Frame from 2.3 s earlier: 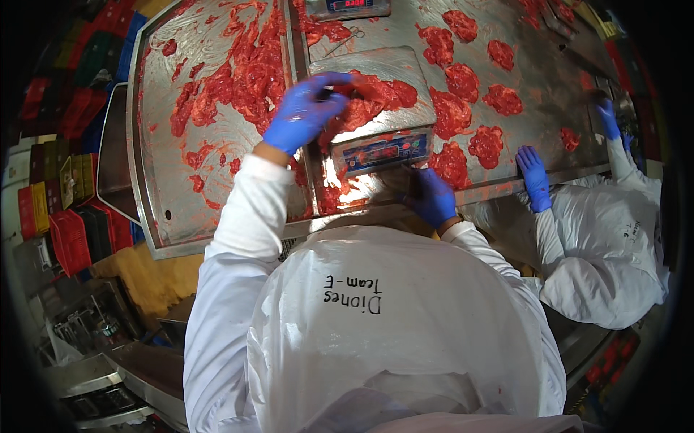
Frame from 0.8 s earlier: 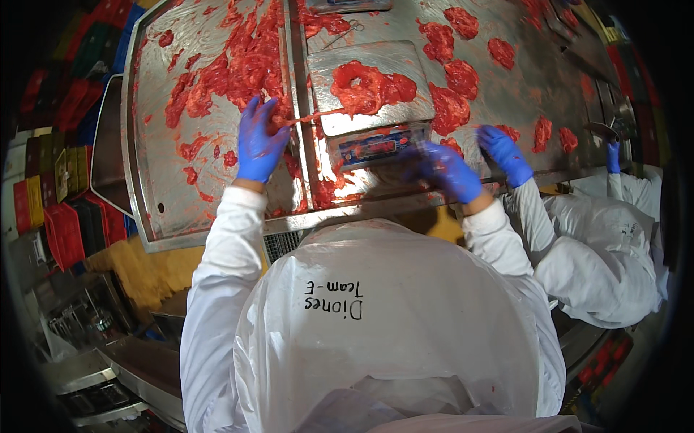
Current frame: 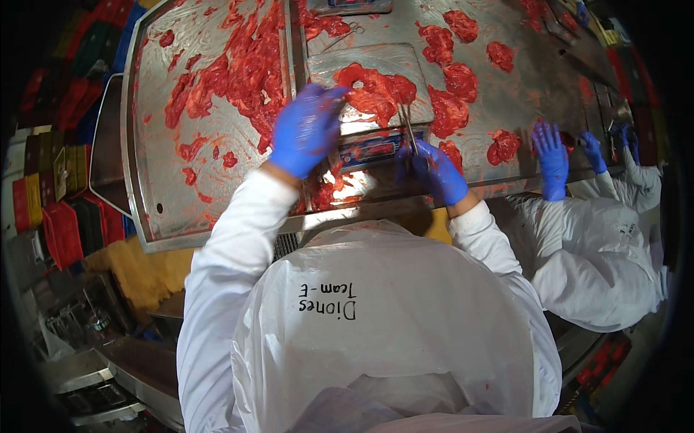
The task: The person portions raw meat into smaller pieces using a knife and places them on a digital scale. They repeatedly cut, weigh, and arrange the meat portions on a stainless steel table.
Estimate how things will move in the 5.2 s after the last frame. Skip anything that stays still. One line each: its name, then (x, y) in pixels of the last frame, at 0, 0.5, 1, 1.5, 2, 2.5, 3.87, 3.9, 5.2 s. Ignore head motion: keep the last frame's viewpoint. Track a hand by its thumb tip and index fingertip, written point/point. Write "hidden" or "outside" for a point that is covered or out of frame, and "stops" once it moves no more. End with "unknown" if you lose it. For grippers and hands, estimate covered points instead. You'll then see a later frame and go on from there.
metal scissors: (408, 132) (378, 122) (364, 129) (453, 93) (380, 138) (389, 130) (382, 142) (383, 145) (384, 126)
large raw meat portion: (374, 92) (375, 94) (382, 93) (397, 95) (373, 105) (380, 98) stops
left hand: (333, 118)/(337, 95) (324, 137)/(328, 128) (341, 124)/(339, 114) (372, 100)/(376, 93) (321, 105)/(318, 86) (325, 116)/(322, 108) (330, 129)/(321, 119) (330, 128)/(321, 118) (329, 112)/(327, 100)
right hand: (409, 159)/(395, 158) (378, 146)/(378, 154) (366, 152)/(366, 154) (442, 117)/(419, 101) (395, 159)/(389, 153) (398, 146)/(392, 150) (381, 170)/(381, 163) (381, 173)/(381, 167) (376, 154)/(369, 153)

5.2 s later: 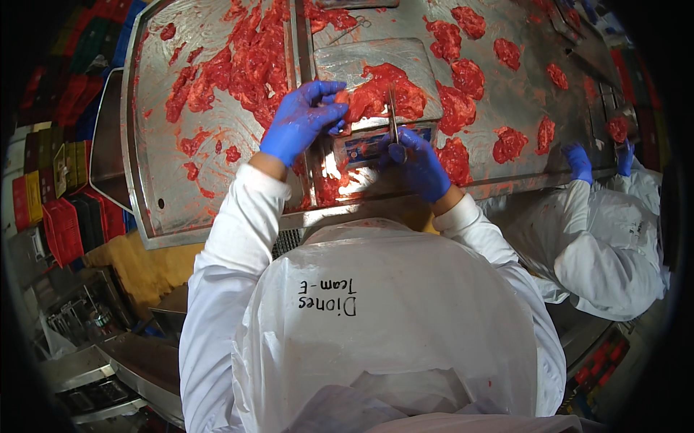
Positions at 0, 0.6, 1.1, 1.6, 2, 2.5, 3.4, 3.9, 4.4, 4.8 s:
metal scissors: (393, 121) (362, 149) (366, 138) (371, 131) (404, 111) (453, 99) (469, 103) (417, 175) (411, 170) (384, 168)
small meat trimming: hidden (343, 119) (353, 123) (355, 160) (388, 154) (455, 122) hidden hidden hidden hidden
small raw meat piece: hidden hidden hidden hidden hidden hidden hidden (286, 166) (300, 137) (328, 99)
left hand: (338, 106)/(335, 94) (339, 126)/(331, 118) (348, 136)/(344, 128) (350, 168)/(353, 164) (364, 163)/(368, 154) (320, 166)/(316, 132) (315, 153)/(314, 125) (294, 180)/(293, 170) (301, 150)/(307, 139) (314, 107)/(314, 82)
right hand: (384, 150)/(377, 148) (365, 165)/(366, 159) (370, 150)/(365, 152) (370, 148)/(364, 153) (409, 134)/(389, 139) (472, 103)/(441, 109) (470, 98)/(470, 99) (404, 195)/(416, 186) (402, 186)/(414, 178) (375, 179)/(383, 171)

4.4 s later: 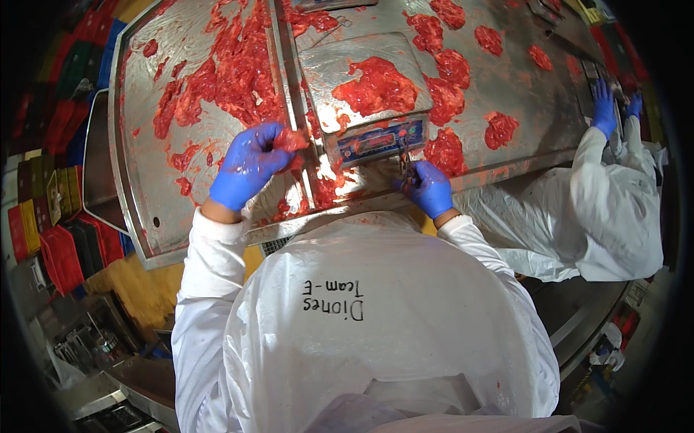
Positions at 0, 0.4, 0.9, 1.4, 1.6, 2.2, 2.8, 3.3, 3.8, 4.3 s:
metal scissors: (406, 165) (379, 165) (357, 153) (353, 131) (348, 119) (348, 177) (373, 100) (338, 63) (490, 95) (429, 139)
large raw meat portion: (376, 88) (376, 88) (376, 88) (376, 88) (376, 88) (376, 88) (376, 88) (356, 83) (471, 115) (485, 82)
small raw meat piece: (291, 141) (316, 101) (337, 105) (332, 110) (331, 112) (283, 149) hidden hidden hidden hidden
left hand: (293, 153)/(298, 142) (302, 110)/(300, 85) (325, 101)/(321, 95) (330, 122)/(324, 117) (330, 123)/(323, 117) (278, 155)/(274, 149) (345, 132)/(342, 118) (371, 119)/(357, 61) (437, 150)/(439, 101) (308, 125)/(310, 117)
right hand: (399, 182)/(410, 172) (370, 177)/(378, 168) (358, 169)/(357, 156) (352, 146)/(346, 152) (349, 138)/(346, 150) (339, 176)/(341, 179) (378, 132)/(377, 125) (349, 102)/(364, 56) (486, 93)/(473, 88) (413, 151)/(425, 137)

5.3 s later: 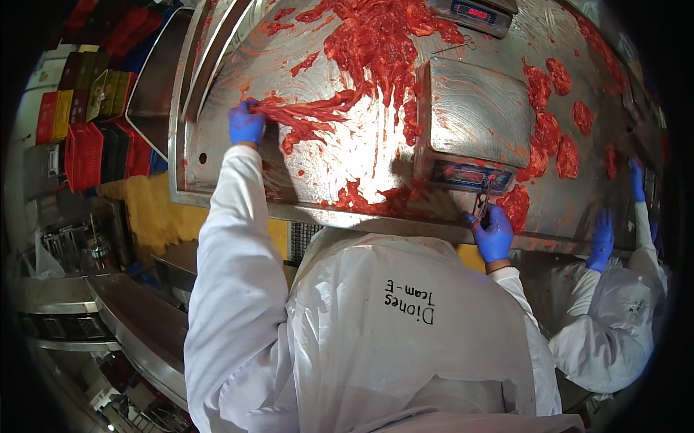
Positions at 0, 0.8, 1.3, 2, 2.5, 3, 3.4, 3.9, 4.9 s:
metal scissors: (483, 202) (479, 204) (478, 207) (486, 213) (478, 149) (437, 183) (462, 148) (493, 206) hidden
raw meat portion: (301, 115) (506, 124) (484, 115) (484, 115) (484, 115) (484, 115) (484, 115) (484, 115) (505, 139)
left hand: (269, 112)/(267, 105) (495, 130)/(503, 102) (335, 157)/(336, 152) (363, 121)/(363, 113) (447, 113)/(446, 105) (362, 150)/(366, 133) (358, 153)/(358, 137) (360, 140)/(359, 123) (494, 165)/(505, 117)
right hand: (470, 218)/(483, 209) (469, 218)/(482, 208) (464, 218)/(480, 214) (482, 211)/(487, 211) (472, 175)/(464, 173) (442, 201)/(438, 202) (456, 169)/(450, 172) (482, 220)/(479, 211) (491, 144)/(515, 118)

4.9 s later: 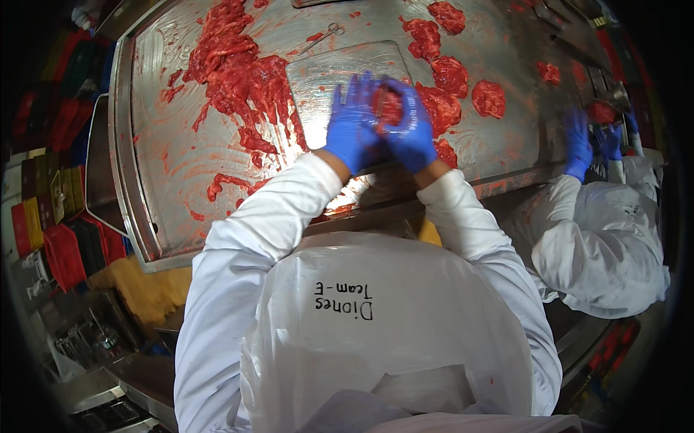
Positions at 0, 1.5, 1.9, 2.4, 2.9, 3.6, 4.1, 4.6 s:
metal scissors: hidden (496, 85) (491, 84) (426, 62) (433, 119) (332, 134) (307, 136) (324, 205)
digital scale: (349, 108) (401, 124) (388, 121) (339, 110) (325, 110) stops
raw meat portion: (387, 105) hidden hidden (483, 159) stops
raw meat portion with fat: hidden hidden hidden (241, 137) (267, 176) (320, 100) (321, 101) (327, 105)
raw meat strip: hidden hidden hidden hidden hidden hidden (301, 143) (281, 160)
left hand: (394, 135)/(384, 83) (347, 222)/(360, 190) (302, 113)/(280, 77) (266, 156)/(250, 143) (280, 179)/(281, 172) (271, 145)/(270, 126) (292, 182)/(295, 178) (256, 192)/(252, 176)
right hand: (369, 118)/(388, 80) (486, 100)/(479, 101) (482, 100)/(474, 99) (411, 78)/(407, 81) (410, 131)/(414, 124) (326, 149)/(332, 155) (305, 153)/(310, 157) (329, 212)/(331, 208)

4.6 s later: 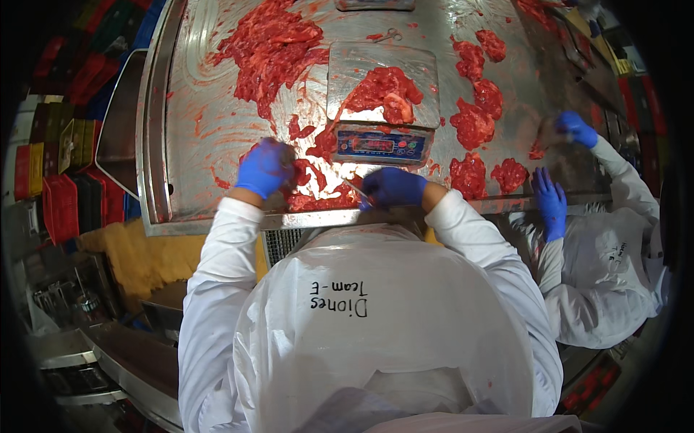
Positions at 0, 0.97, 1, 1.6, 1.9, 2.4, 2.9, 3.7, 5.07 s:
metal scissors: (359, 193) (364, 119) (364, 118) (462, 126) (414, 81) (466, 110) (531, 155) (417, 172) (414, 167)
raw meat portion with fat: (385, 94) (385, 94) (385, 94) (385, 94) (384, 88) (411, 95) (522, 160) hidden hidden
ragged raw meat portion: hidden hidden hidden hidden hidden hidden hidden (293, 116) (382, 82)
thin meat strip: (340, 109) (351, 146) (350, 154) hidden hidden hidden hidden hidden hidden
left hand: (292, 170)/(290, 153) (342, 181)/(340, 174) (340, 185)/(338, 178) (322, 117)/(318, 109) (366, 121)/(362, 111) (415, 133)/(400, 71) (309, 37)/(297, 23) (307, 128)/(297, 113) (338, 205)/(342, 201)
right hand: (364, 200)/(365, 197) (360, 138)/(360, 146) (358, 138)/(359, 147) (455, 150)/(442, 140) (395, 112)/(398, 101) (466, 111)/(453, 108) (523, 150)/(529, 149) (404, 188)/(419, 179) (405, 186)/(417, 179)

